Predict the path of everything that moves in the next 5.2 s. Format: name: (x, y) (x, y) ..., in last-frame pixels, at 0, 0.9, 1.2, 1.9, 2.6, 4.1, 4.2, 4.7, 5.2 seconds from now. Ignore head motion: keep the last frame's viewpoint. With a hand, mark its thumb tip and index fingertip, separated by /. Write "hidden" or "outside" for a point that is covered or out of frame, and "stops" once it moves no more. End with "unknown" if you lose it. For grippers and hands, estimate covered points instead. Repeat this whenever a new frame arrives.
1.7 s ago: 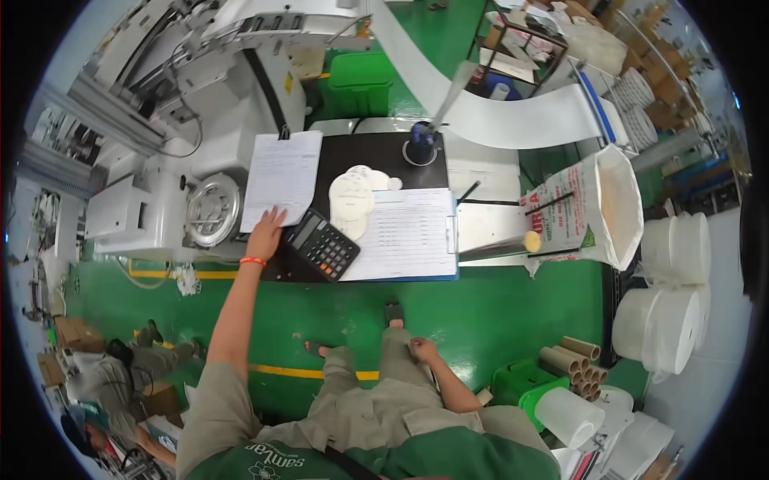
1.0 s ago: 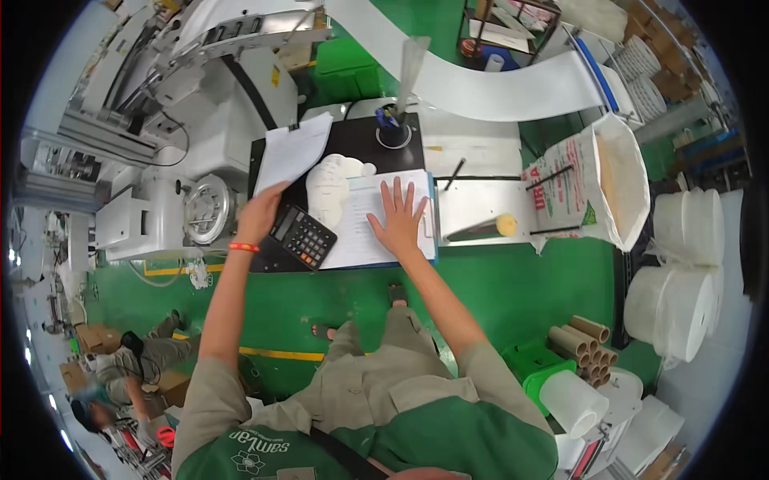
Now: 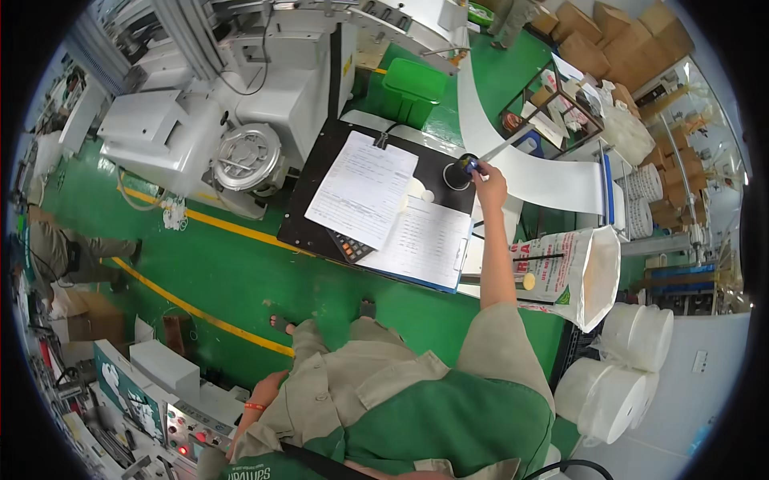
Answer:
clear pen with blue cap: (477, 170) hidden hidden (224, 179) hidden (144, 328) (144, 329) (152, 360) (153, 332)
white tool drawer: hidden (156, 364) (156, 364) (156, 364) (156, 364) (163, 340) (164, 340) (171, 363) (170, 362)
left hand: (279, 384)/(286, 369) (252, 382)/(244, 374) (276, 381)/(269, 373) (241, 343)/(235, 330) (213, 373)/(209, 363) (176, 384)/(180, 388) (174, 383)/(179, 388) (198, 382)/(201, 386) (190, 381)/(189, 384)
right hand: (474, 172)/(479, 162) (491, 150)/(502, 142) (499, 145)/(511, 138) (212, 168)/(209, 156) unknown

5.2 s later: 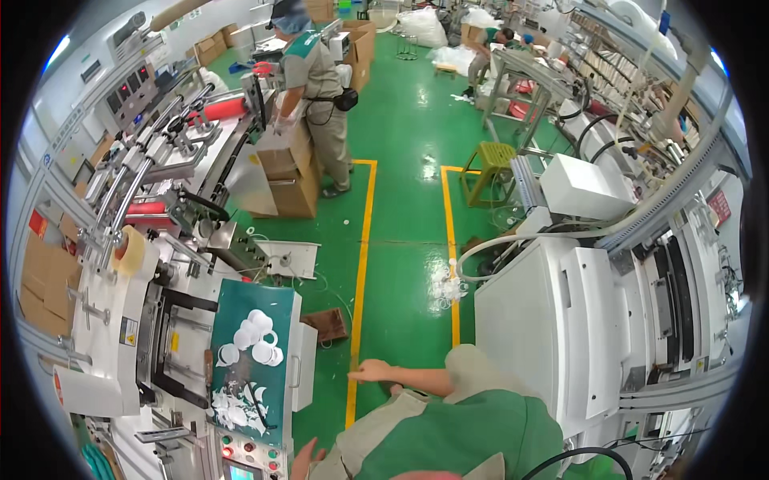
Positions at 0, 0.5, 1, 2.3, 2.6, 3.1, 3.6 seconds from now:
clear pen with blue cap: (347, 372) (385, 368) (418, 363) hidden hidden (445, 305) (471, 263)
left hand: (323, 453)/(313, 440) (330, 451)/(319, 437) (335, 465)/(322, 451) (341, 471)/(334, 459) (347, 438)/(343, 424) (361, 342)/(361, 330) (379, 206)/(380, 204)
right hand: (350, 377)/(363, 381) (421, 359)/(432, 356) (384, 367)/(394, 367) (413, 371)/(412, 369) (416, 365)/(411, 362) (442, 311)/(440, 307) (472, 263)/(471, 262)

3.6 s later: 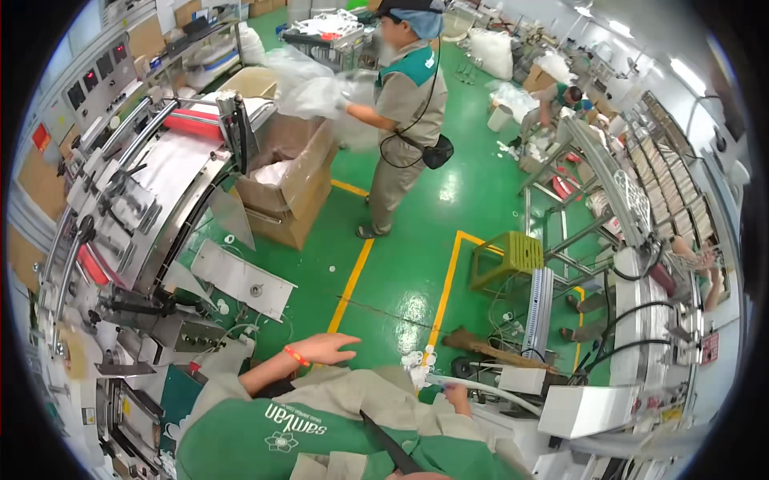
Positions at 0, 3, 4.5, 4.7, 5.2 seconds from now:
clear pen with blue cap: (440, 385) hidden (338, 38) (348, 32) (355, 28)
right hand: (441, 388)/(440, 383) (497, 141)/(500, 147) (342, 40)/(328, 35) (348, 34)/(339, 30) (357, 30)/(342, 23)

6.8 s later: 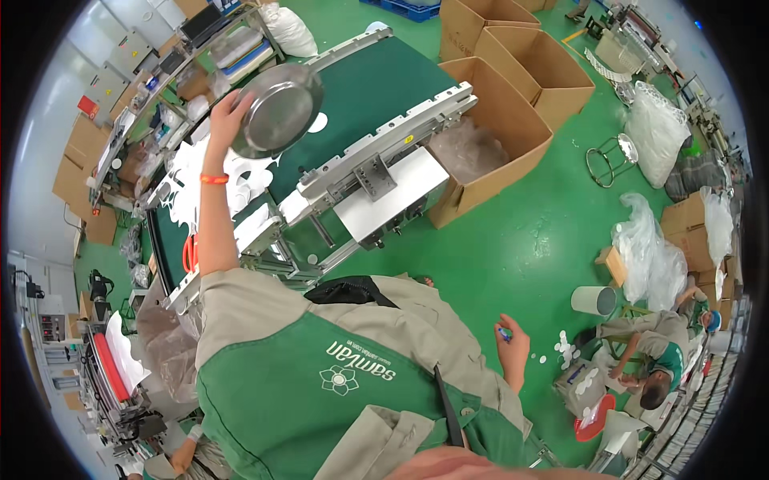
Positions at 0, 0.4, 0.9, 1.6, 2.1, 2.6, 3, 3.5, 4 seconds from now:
clear pen with blue cap: (505, 334) (490, 354) (427, 427) (291, 410) (273, 336) (282, 315) (295, 322) (308, 334) (306, 342)
pile of white die-cut scrap sheets: (210, 180) (210, 180) (210, 180) (210, 180) (227, 177) (230, 177) (244, 186) (247, 182) (242, 175)
round metal plate: (276, 110) (366, 90) (364, 95) (360, 104) stops
blue ballpoint pen: hidden hidden hidden hidden hidden (224, 158) (236, 162) (249, 167) hidden
left hand: (255, 98)/(254, 97) (362, 105)/(367, 98) (559, 300)/(570, 302) (313, 412)/(311, 402) (282, 338)/(286, 335) (285, 317)/(288, 314) (297, 322)/(300, 319) (310, 336)/(313, 333) (309, 345)/(310, 340)
right hand: (497, 328)/(504, 316) (489, 350)/(499, 340) (435, 422)/(423, 422) (283, 409)/(275, 410) (266, 125)/(247, 112) (261, 130)/(247, 132) (216, 174)/(226, 164) (250, 165)/(245, 163) (245, 152)/(242, 152)

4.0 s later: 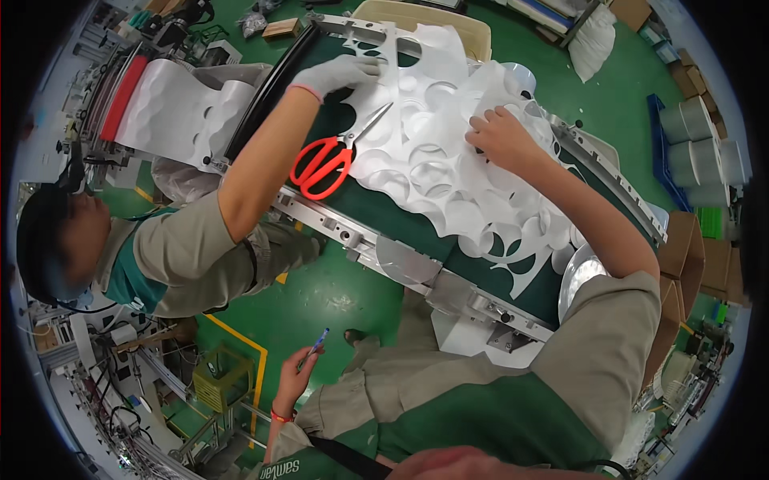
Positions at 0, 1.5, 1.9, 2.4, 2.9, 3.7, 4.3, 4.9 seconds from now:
clear pen with blue cap: (315, 348) (304, 385) (201, 412) (156, 423) (107, 383) (67, 263) (55, 222) (57, 207)
blue ballpoint pen: hidden (301, 153) (242, 394) (173, 397) (113, 359) (89, 229) (56, 213) (58, 201)
left hand: (315, 357)/(319, 349) (305, 394)/(307, 387) (210, 412)/(209, 401) (157, 421)/(155, 412) (108, 379)/(107, 373) (67, 265)/(71, 261) (56, 225)/(58, 221) (57, 210)/(59, 206)
right hand: (485, 142)/(483, 140) (324, 121)/(322, 112) (232, 385)/(227, 375) (159, 391)/(157, 387) (102, 355)/(98, 346) (83, 230)/(86, 232) (54, 220)/(52, 218) (56, 208)/(57, 208)

